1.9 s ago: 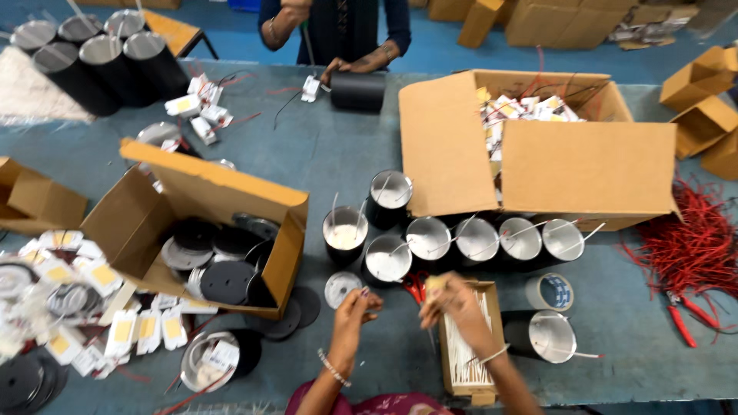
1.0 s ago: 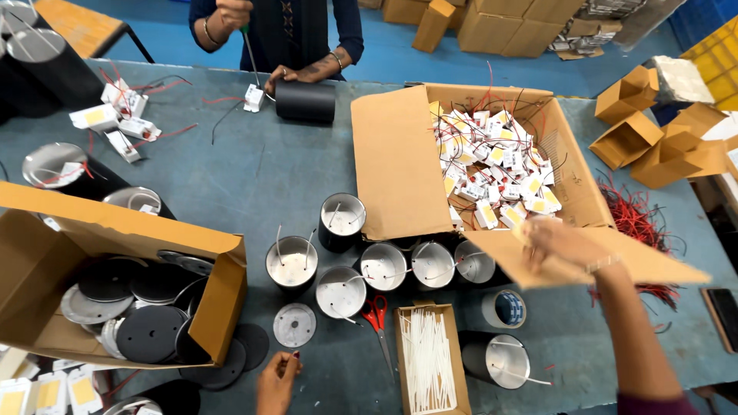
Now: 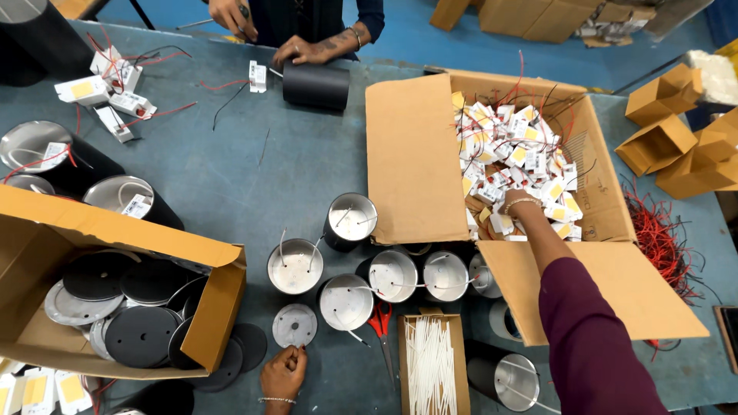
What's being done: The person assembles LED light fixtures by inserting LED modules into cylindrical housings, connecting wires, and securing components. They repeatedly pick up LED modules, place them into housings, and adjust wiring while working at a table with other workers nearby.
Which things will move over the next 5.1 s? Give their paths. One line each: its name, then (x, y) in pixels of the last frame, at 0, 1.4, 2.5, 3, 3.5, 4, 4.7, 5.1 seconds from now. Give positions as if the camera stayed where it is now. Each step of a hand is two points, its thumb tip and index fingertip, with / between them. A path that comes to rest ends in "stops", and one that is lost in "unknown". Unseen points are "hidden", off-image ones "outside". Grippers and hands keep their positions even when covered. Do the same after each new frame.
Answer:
black cylindrical housing: (345, 302) (345, 302) (333, 347) outside (287, 408) (280, 410) stops
white LED module with wires: (503, 219) (341, 387) (371, 391) (374, 375) (374, 375) (374, 375) (363, 374) (365, 371)
left hand: (303, 348)/(296, 361) (342, 398)/(337, 382) (339, 396)/(302, 341) outside/(311, 385) outside/(313, 365) outside/(356, 407) outside/(350, 407) outside/(350, 413)
right hand: (496, 214)/(507, 204) (356, 412)/(346, 381) (400, 394)/(396, 383) (351, 398)/(345, 396) (357, 408)/(355, 398) (362, 412)/(362, 407) (370, 397)/(367, 366) (371, 397)/(370, 361)

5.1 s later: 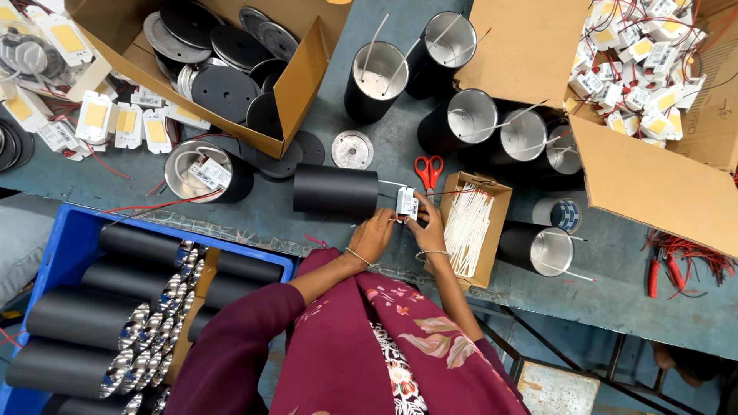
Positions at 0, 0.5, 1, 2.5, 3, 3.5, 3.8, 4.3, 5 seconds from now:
left hand: (393, 222)/(392, 218) (392, 222)/(391, 219) (392, 222)/(390, 218) (397, 223)/(391, 192) (385, 221)/(384, 216) stops
right hand: (407, 222)/(416, 193) (406, 221)/(416, 194) (405, 221)/(417, 195) (406, 201)/(406, 202) (420, 213)/(425, 218) (407, 220)/(415, 216) (406, 219)/(415, 215) (404, 220)/(413, 216) (401, 218)/(408, 217)

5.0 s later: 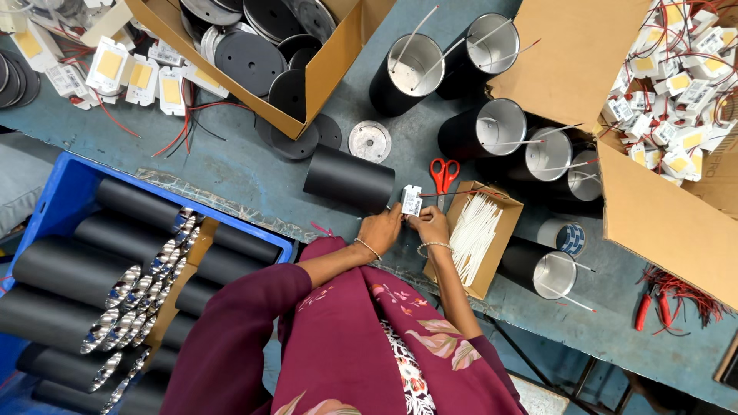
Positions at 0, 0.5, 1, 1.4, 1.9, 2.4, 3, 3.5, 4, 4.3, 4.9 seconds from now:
black cylindrical housing: (349, 181) (349, 181) (349, 181) (365, 183) (397, 173) (402, 190) stops
white LED module with wires: (412, 201) (411, 199) (408, 200) (417, 192) (473, 177) (436, 218) (427, 217) (426, 215) (434, 211) (456, 211) (496, 207)
yellow adhesive backing paper: hidden hidden hidden hidden (470, 169) (432, 216) (421, 218) (420, 216) (428, 215) (450, 215) (483, 210)
left hand: (399, 217)/(395, 212) (395, 219)/(393, 209) (396, 221)/(395, 215) (377, 210)/(381, 148) (399, 209)/(380, 148) (401, 218)/(407, 193) (423, 211)/(429, 201) (425, 202)/(427, 194) (412, 220)/(421, 213) (449, 212)/(456, 182) (522, 218)/(532, 181)
right hand: (409, 216)/(416, 215) (409, 215)/(417, 214) (409, 214)/(417, 211) (411, 201)/(428, 192) (465, 189)/(469, 172) (460, 212)/(449, 202) (446, 214)/(433, 190) (445, 210)/(431, 188) (456, 208)/(441, 187) (473, 208)/(455, 184) (494, 204)/(478, 181)

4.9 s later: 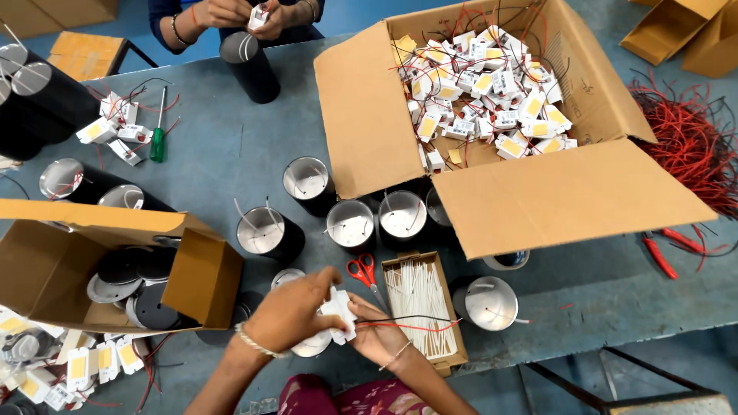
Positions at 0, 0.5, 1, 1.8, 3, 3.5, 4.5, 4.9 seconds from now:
black cylindrical housing: (309, 339) (309, 339) (309, 339) (309, 339) (309, 339) (297, 329) (302, 322) (315, 321)
white LED module with wires: (339, 315) (342, 308) (327, 321) (326, 297) (278, 342) (300, 339) (293, 322) (305, 322)
yellow adhesive backing paper: (322, 328) (342, 310) (447, 147) hidden hidden hidden hidden hidden
left hand: (342, 321)/(335, 286) (339, 305)/(338, 299) (460, 155)/(453, 149) (238, 312)/(236, 303) (273, 346)/(270, 342) (274, 341)/(271, 338) (274, 353)/(269, 335) (192, 384)/(200, 369)
right hand: (352, 305)/(334, 293) (354, 295)/(335, 287) (332, 297)/(313, 292) (323, 275)/(308, 272) (287, 328)/(274, 318) (299, 354)/(294, 333) (297, 334)/(295, 312) (307, 330)/(302, 310)

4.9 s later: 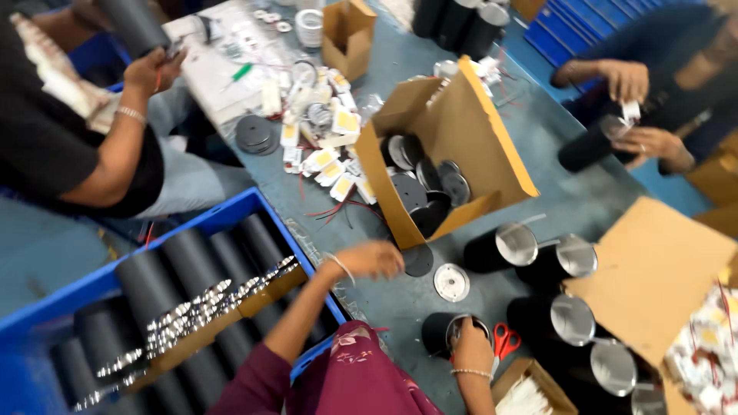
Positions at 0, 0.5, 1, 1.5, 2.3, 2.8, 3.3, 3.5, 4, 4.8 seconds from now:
black cylindrical housing: (452, 334) (458, 332) (460, 332) (470, 330) (468, 333) (469, 331) (468, 326) (415, 287) (303, 185) (303, 178)
white LED module with wires: (460, 331) (467, 330) (468, 333) (463, 333) (462, 332) (464, 329) (462, 325) (414, 288) (305, 183) (304, 177)
left hand: (391, 271)/(396, 268) (323, 23)/outside (401, 203)/(408, 203) (443, 353)/(476, 300) (449, 355)/(480, 301) (451, 359)/(480, 300) (455, 352)/(481, 300) (408, 317)/(420, 261) (324, 190)/(280, 166) (329, 233)/(313, 229)
right hand: (455, 337)/(467, 322) (461, 334)/(476, 314) (459, 345)/(469, 321) (455, 348)/(459, 330) (452, 349)/(454, 340) (455, 357)/(449, 326) (472, 340)/(463, 321) (482, 343)/(474, 328) (463, 343)/(462, 329) (446, 350)/(446, 337)

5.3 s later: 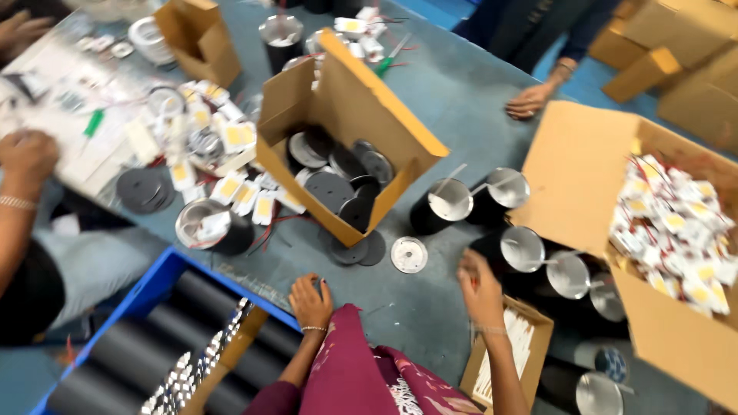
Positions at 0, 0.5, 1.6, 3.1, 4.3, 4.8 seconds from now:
black cylindrical housing: (441, 206) (451, 209) (379, 278) (375, 287) (382, 263) (383, 271)
white LED module with wires: hidden hidden hidden hidden (724, 284) (531, 314)
left hand: (322, 281)/(315, 277) (329, 278)/(319, 271) (366, 292)/(358, 250) (438, 306)/(436, 303) (416, 296)/(419, 292) (439, 296)/(437, 293)
right hand: (460, 273)/(465, 253) (445, 226)/(464, 227) (440, 288)/(434, 283) (436, 305)/(436, 307) (707, 285)/outside (527, 329)/(545, 317)

